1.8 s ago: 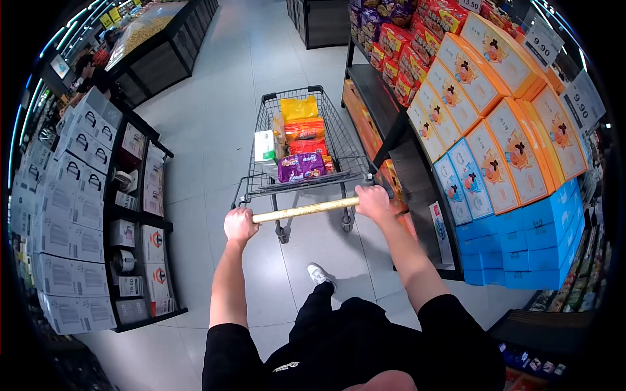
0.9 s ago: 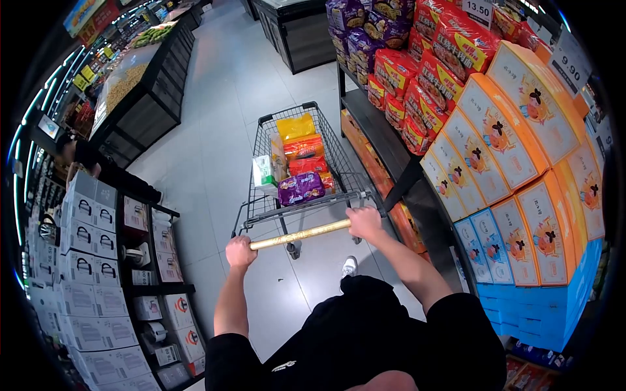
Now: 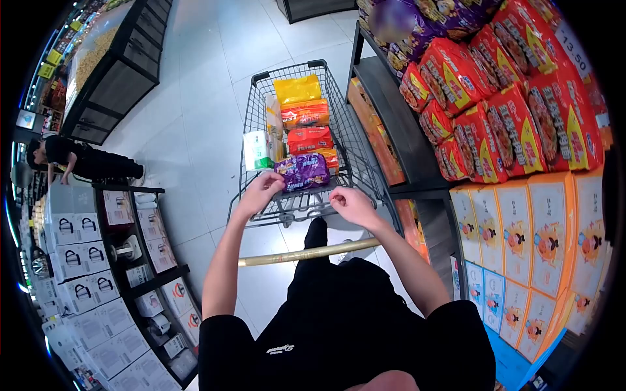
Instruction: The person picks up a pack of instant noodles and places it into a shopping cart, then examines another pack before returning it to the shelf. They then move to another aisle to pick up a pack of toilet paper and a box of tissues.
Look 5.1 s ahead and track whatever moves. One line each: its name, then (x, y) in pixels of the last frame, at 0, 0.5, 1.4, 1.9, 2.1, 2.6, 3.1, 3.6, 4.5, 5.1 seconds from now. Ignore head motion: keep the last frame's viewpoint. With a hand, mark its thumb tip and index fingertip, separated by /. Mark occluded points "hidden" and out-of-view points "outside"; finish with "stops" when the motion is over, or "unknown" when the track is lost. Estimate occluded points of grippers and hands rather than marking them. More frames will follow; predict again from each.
red instant noodle multipack: (310, 140) (310, 129) (320, 95) (428, 206) (434, 251) (475, 293) (465, 230) (396, 129) (481, 41) (489, 51)
left hand: (281, 184)/(281, 182) (308, 139)/(306, 130) (313, 89)/(311, 87) (465, 171)/(455, 168) (484, 255)/(479, 250) (484, 362)/(501, 363) (423, 258)/(433, 211) (361, 164)/(352, 143) (461, 38)/(452, 11) (467, 50)/(454, 21)
right hand: (333, 202)/(333, 200) (331, 186)/(333, 186) (337, 178)/(337, 177) (434, 255)/(466, 198) (444, 259)/(449, 236) (468, 293)/(467, 266) (469, 267)/(481, 246) (427, 174)/(454, 138) (480, 82)/(505, 73) (474, 80)/(504, 85)

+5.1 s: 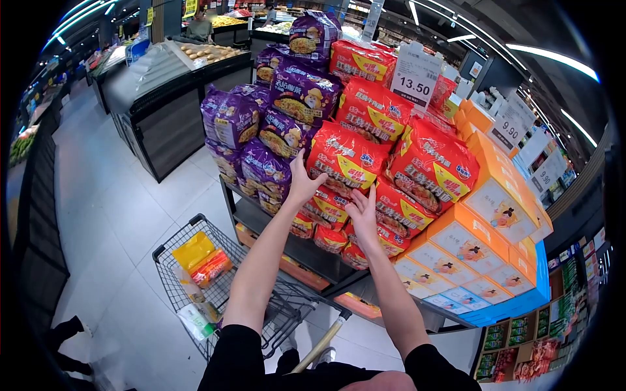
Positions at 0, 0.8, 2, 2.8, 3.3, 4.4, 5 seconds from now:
metal shopping cart: (230, 298) (230, 298) (193, 274) (162, 236) (157, 212) (170, 169) (183, 159)
left hand: (327, 175)/(306, 150) (263, 331)/(260, 323) (202, 345)/(200, 354) (135, 292)/(134, 300) (120, 250)/(118, 257) (117, 178)/(114, 181) (131, 158)/(128, 158)
right hand: (346, 204)/(370, 184) (317, 276)/(314, 272) (252, 300)/(260, 297) (186, 266)/(197, 271) (167, 228)/(176, 236) (148, 178)/(153, 188) (159, 161)/(162, 169)

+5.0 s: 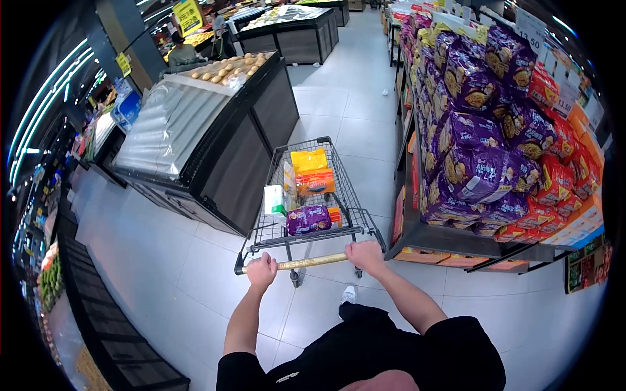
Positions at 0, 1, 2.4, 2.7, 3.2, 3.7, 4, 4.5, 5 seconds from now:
metal shopping cart: (308, 207) (314, 182) stops
purple instant noodle multipack: (308, 220) (308, 220) (302, 176) (297, 154) (309, 107) (442, 85) (478, 96) (489, 106) (488, 115)
left hand: (274, 260)/(268, 262) (278, 202)/(278, 206) (292, 177)/(299, 181) (264, 172)/(268, 173) (287, 135)/(299, 129) (404, 106)/(417, 106) (449, 116)/(452, 119) (456, 116)/(449, 106) (456, 121)/(450, 103)
right hand: (348, 246)/(355, 252) (329, 212)/(332, 215) (309, 178)/(309, 177) (303, 153)/(303, 152) (330, 74)/(332, 73) (470, 42)/(469, 39) (504, 61)/(502, 59) (510, 84)/(508, 80) (529, 177)/(534, 173)

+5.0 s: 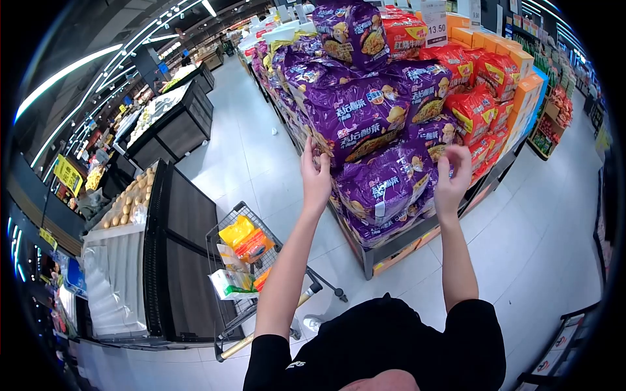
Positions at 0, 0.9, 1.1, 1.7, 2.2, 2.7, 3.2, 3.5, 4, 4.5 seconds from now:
left hand: (325, 153)/(309, 137) (338, 163)/(317, 143) (339, 162)/(314, 142) (316, 147)/(313, 133) (327, 145)/(328, 134) (332, 152)/(315, 139) (341, 154)/(318, 137) (332, 161)/(309, 141) (257, 278)/(254, 272) (268, 333)/(251, 330)
right hand: (442, 157)/(445, 149) (408, 208)/(416, 202) (443, 175)/(444, 173) (400, 108)/(401, 89) (403, 112)/(410, 94) (399, 112)/(407, 93) (400, 120)/(407, 95) (416, 122)/(418, 101) (359, 289)/(353, 282) (303, 307)/(299, 299)

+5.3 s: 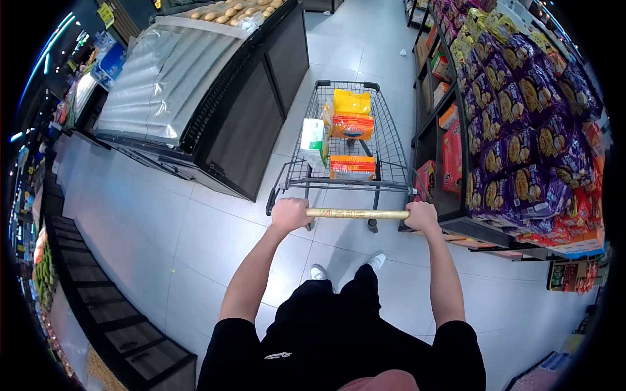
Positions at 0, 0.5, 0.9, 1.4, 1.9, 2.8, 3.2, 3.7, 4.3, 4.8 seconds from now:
metal shopping cart: (347, 156) (338, 145) (343, 126) (347, 88) (347, 64) (356, 31) (364, 29) (371, 35) (376, 47) (378, 53)
left hand: (311, 215)/(301, 211) (284, 193)/(278, 189) (294, 173)/(286, 169) (313, 132)/(306, 127) (323, 94)/(316, 92) (331, 46)/(327, 44) (335, 42)/(332, 40) (339, 50)/(333, 47) (342, 66)/(338, 62) (339, 76)/(337, 72)
right hand: (408, 219)/(408, 215) (383, 218)/(383, 215) (390, 193)/(391, 190) (400, 141)/(401, 139) (400, 105)/(401, 103) (391, 62)/(394, 61) (394, 56)/(396, 56) (398, 62)/(399, 61) (408, 79)/(409, 80) (403, 81)/(411, 91)

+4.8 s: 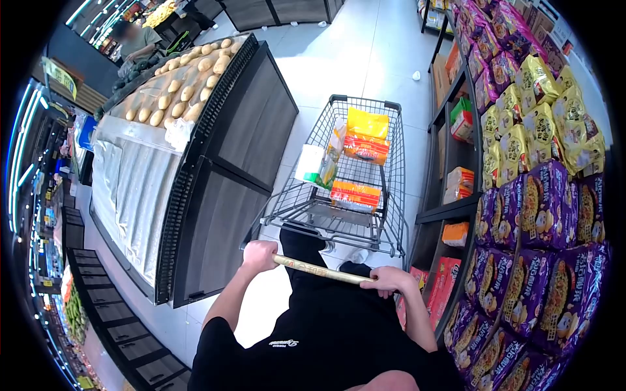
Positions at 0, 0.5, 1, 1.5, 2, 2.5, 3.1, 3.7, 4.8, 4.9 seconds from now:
metal shopping cart: (350, 181) (350, 184) (349, 187) (348, 189) (348, 192) (349, 200) stops
orange bag with red striped top: (355, 195) (355, 195) (355, 195) (355, 195) (355, 195) (355, 193) (353, 192) (359, 172) (428, 161) (445, 161)
left hand: (277, 258)/(272, 255) (287, 261)/(275, 259) (290, 257)/(277, 258) (283, 252)/(271, 253) (280, 257)/(271, 256) (308, 196)/(311, 188) (341, 212)/(341, 211) (341, 210)/(341, 210) (334, 208)/(335, 205) (335, 207)/(335, 204)
right hand: (361, 285)/(374, 287) (363, 285)/(372, 293) (367, 285)/(375, 290) (358, 284)/(366, 286) (362, 284)/(361, 277) (359, 197)/(361, 191) (357, 193)/(360, 193) (369, 173)/(372, 178) (456, 145)/(449, 161) (475, 150)/(469, 165)

